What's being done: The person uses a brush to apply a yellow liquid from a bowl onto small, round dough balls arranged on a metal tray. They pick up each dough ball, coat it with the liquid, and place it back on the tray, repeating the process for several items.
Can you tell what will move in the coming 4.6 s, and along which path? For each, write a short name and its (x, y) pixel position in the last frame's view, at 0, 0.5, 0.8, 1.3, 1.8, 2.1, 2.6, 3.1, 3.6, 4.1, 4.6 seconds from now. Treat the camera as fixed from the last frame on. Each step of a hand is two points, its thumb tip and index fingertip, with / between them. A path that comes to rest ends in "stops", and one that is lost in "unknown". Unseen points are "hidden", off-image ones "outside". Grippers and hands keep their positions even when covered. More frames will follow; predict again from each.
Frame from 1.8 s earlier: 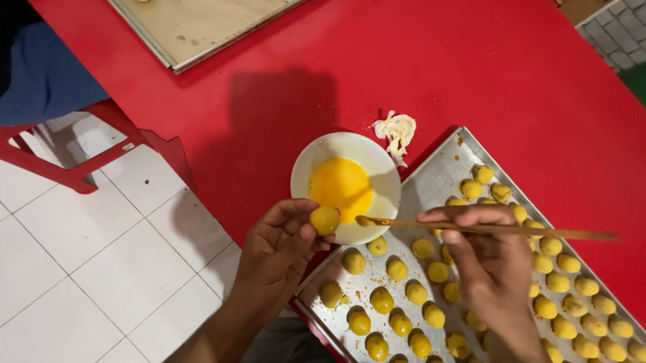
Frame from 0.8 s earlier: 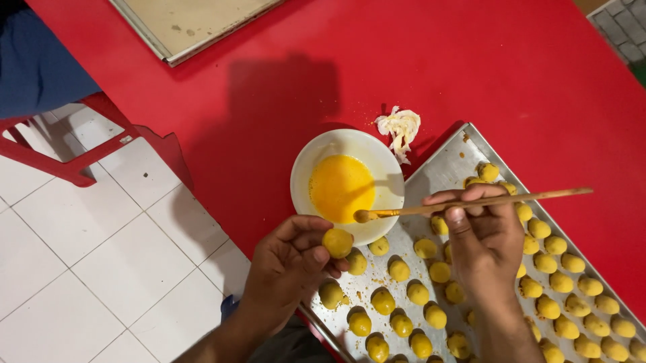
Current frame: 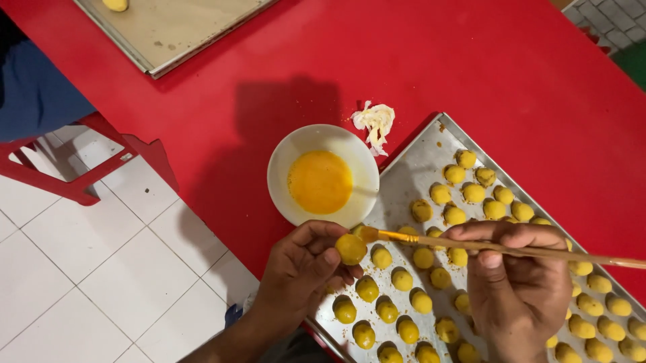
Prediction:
long wooden-handled brush: (507, 249) (507, 273) (507, 256) (512, 279) (515, 274) (518, 267) (517, 267) (515, 274) (522, 273) (513, 262) (509, 283)
round yellow dough ball: (350, 248) (351, 244) (350, 248) (348, 232) (354, 241) (354, 240) (351, 230) (346, 229) (355, 237) (350, 240) (350, 231)
left hand: (337, 253)/(344, 236) (344, 254)/(343, 233) (338, 256)/(347, 231) (333, 241)/(340, 217) (344, 259)/(355, 226) (346, 256)/(355, 224) (335, 237)/(344, 220) (334, 237)/(335, 220) (350, 248)/(345, 228) (338, 252)/(342, 230) (342, 242)/(338, 226)
right hand: (489, 252)/(507, 245) (489, 273)/(511, 269) (490, 259)/(511, 251) (484, 277)/(509, 272) (499, 276)/(525, 271) (503, 269)/(529, 266) (498, 268)/(522, 264) (492, 273)/(517, 268) (502, 274)/(526, 270) (498, 264)/(522, 258) (490, 285)/(514, 279)

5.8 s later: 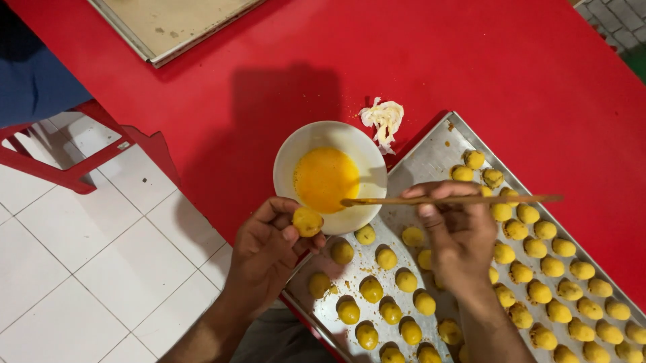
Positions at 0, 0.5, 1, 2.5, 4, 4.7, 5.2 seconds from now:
long wooden-handled brush: (452, 201) (462, 196) (485, 224) (521, 285) (549, 298) (555, 276) (552, 300)
round yellow dough ball: (307, 222) (325, 223) (349, 237) (360, 239) (356, 234) (370, 256) (362, 252)
left hand: (292, 231)/(299, 213) (319, 236)/(314, 218) (342, 252)/(338, 228) (359, 257)/(350, 228) (346, 255)/(347, 218) (372, 281)/(365, 241) (364, 276)/(355, 234)
right hand: (424, 202)/(431, 198) (467, 193)/(471, 198) (480, 226)/(483, 221) (497, 278)/(523, 272) (511, 289)/(531, 282) (530, 271)/(551, 266) (534, 300)/(559, 292)

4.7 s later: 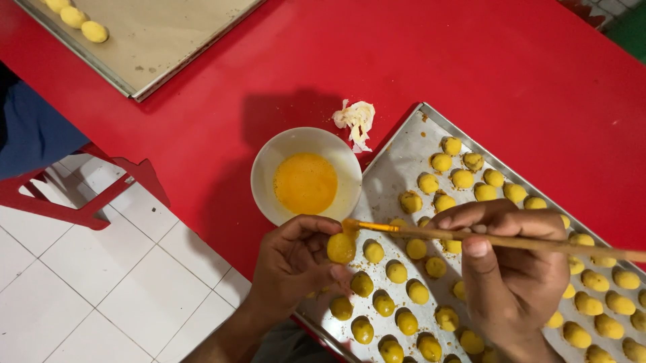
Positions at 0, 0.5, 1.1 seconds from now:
long wooden-handled brush: (500, 241) (493, 263) (497, 284)
left hand: (345, 271)/(337, 234) (335, 266)/(324, 229) (336, 260)/(326, 231)
right hand: (477, 239)/(496, 231) (476, 264)/(500, 255) (469, 280)/(492, 272)

